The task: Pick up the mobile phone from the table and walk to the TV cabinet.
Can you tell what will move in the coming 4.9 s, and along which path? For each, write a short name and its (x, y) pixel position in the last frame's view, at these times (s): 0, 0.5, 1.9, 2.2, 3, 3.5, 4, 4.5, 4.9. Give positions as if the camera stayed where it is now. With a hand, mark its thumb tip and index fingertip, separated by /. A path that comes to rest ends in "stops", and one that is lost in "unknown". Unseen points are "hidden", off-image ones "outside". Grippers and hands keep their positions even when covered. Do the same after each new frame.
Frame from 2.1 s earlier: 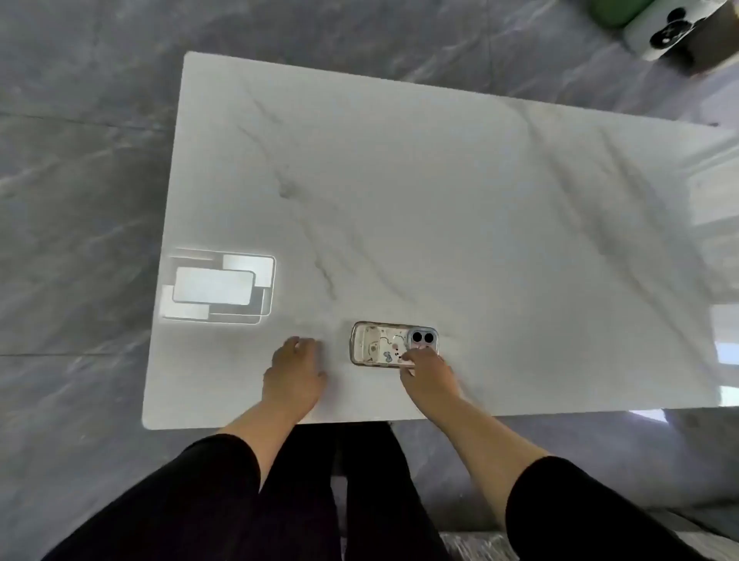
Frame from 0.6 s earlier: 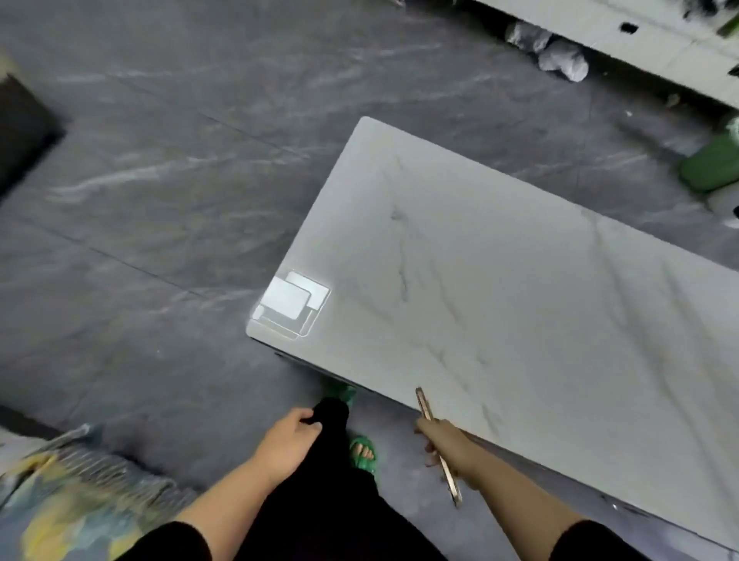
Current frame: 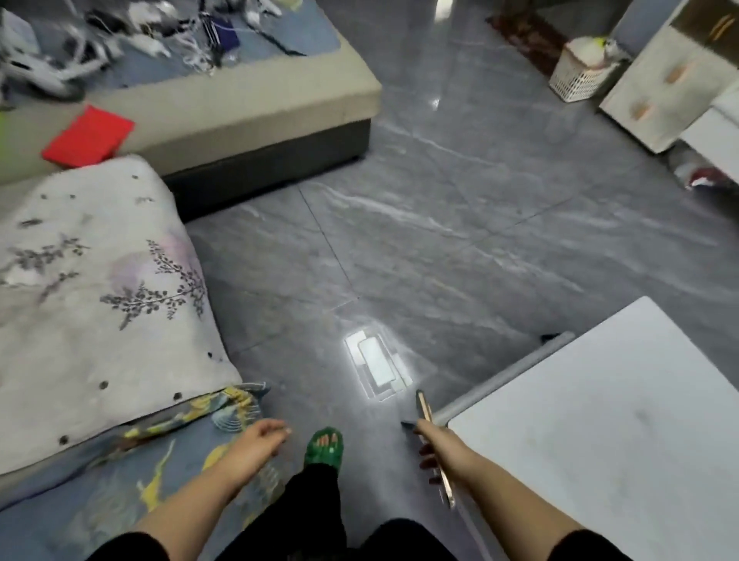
phone in decorated clear case: (435, 449) (508, 311) outside outside outside outside outside outside outside
left hand: (286, 430)/(286, 430) (367, 274)/(366, 278) (704, 145)/(697, 153) outside outside outside outside outside outside
right hand: (411, 429)/(413, 440) (481, 335)/(480, 353) outside/(733, 232) outside outside outside outside outside outside

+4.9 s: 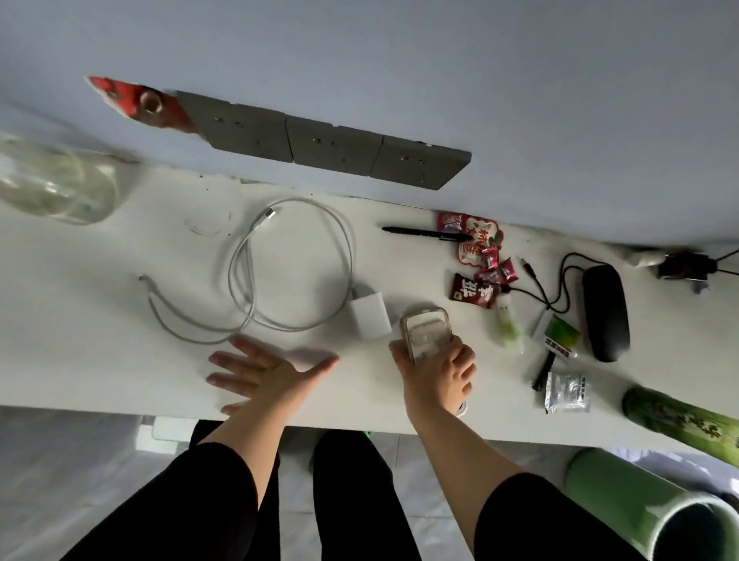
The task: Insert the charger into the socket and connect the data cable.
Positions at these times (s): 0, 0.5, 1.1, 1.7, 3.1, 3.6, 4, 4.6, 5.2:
phone in decorated clear case: (433, 356) (425, 358) (409, 351) stops
white charger plug: (369, 315) (369, 315) (365, 314) (262, 205) (221, 155) stops
white charging cable: (268, 273) (268, 273) (268, 273) (268, 273) (268, 273) (268, 273) (268, 273) (301, 279) (294, 275)
left hand: (336, 348)/(242, 349) (337, 351)/(240, 344) (278, 336)/(209, 315) (291, 298)/(190, 264) (290, 293)/(179, 264) (288, 295)/(179, 266) (272, 299)/(198, 264) (246, 307)/(200, 273) (250, 305)/(203, 274)
right hand: (395, 343)/(455, 343) (393, 343)/(453, 342) (348, 330)/(385, 315) (247, 218)/(245, 228) (211, 160)/(212, 173) (206, 151)/(215, 176) (274, 292)/(285, 283) (294, 337)/(309, 324) (263, 282)/(260, 285)

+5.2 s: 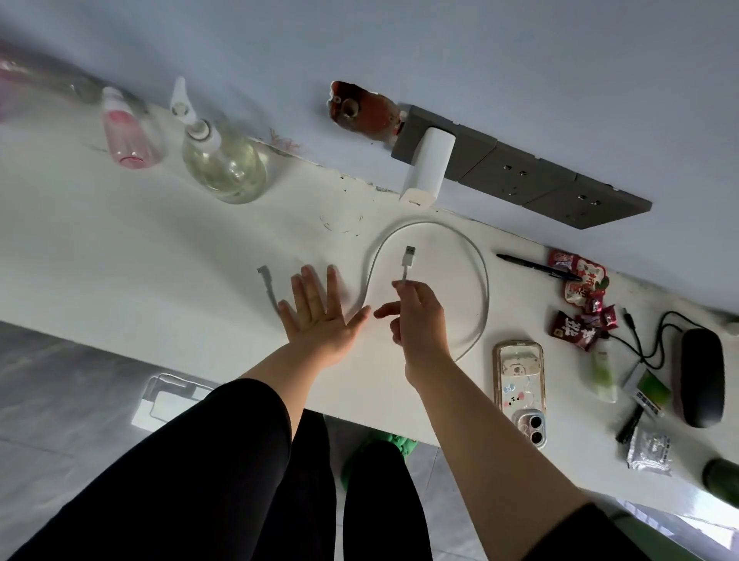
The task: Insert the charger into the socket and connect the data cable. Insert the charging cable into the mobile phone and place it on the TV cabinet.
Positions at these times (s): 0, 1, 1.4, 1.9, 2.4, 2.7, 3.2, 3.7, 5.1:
phone in decorated clear case: (521, 392) (521, 392) (521, 392) (521, 392) (521, 392) (521, 392) (539, 400) (474, 438) (68, 331)
white charging cable: (416, 283) (405, 272) (401, 275) (398, 274) (395, 276) (392, 281) (392, 281) (392, 281) (241, 210)
left hand: (369, 305)/(329, 267) (378, 305)/(329, 265) (377, 305)/(328, 265) (378, 305)/(328, 264) (377, 305)/(324, 263) (388, 352)/(323, 265) (383, 353)/(328, 269) (372, 346)/(330, 269) (152, 276)/(169, 300)
right hand: (400, 285)/(390, 287) (392, 243)/(376, 243) (399, 229)/(379, 235) (402, 221)/(383, 225) (402, 218)/(382, 224) (454, 287)/(445, 290) (487, 366)/(547, 353) (424, 412)/(464, 374) (237, 403)/(313, 264)

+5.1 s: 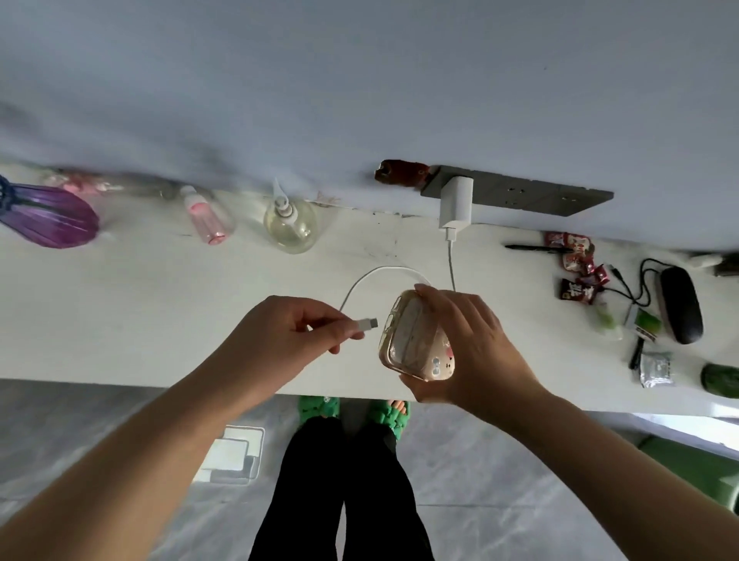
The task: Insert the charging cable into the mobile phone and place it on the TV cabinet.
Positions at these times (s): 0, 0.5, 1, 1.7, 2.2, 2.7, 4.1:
phone in decorated clear case: (421, 338) (448, 343) (447, 358) (449, 351) (496, 403) (422, 368) (373, 288)
white charging cable: (390, 268) (401, 274) (403, 277) (408, 272) (382, 331) (460, 301) (367, 326)
left hand: (355, 317)/(366, 328) (390, 335)/(395, 352) (393, 347)/(398, 363) (406, 335)/(406, 360) (422, 330)/(417, 357) (366, 334)/(369, 349) (315, 256)/(329, 274)
right hand: (398, 384)/(418, 289) (430, 397)/(434, 288) (432, 409)/(426, 304) (439, 406)/(433, 300) (449, 352)/(421, 400) (482, 322)/(432, 349) (422, 285)/(420, 274)

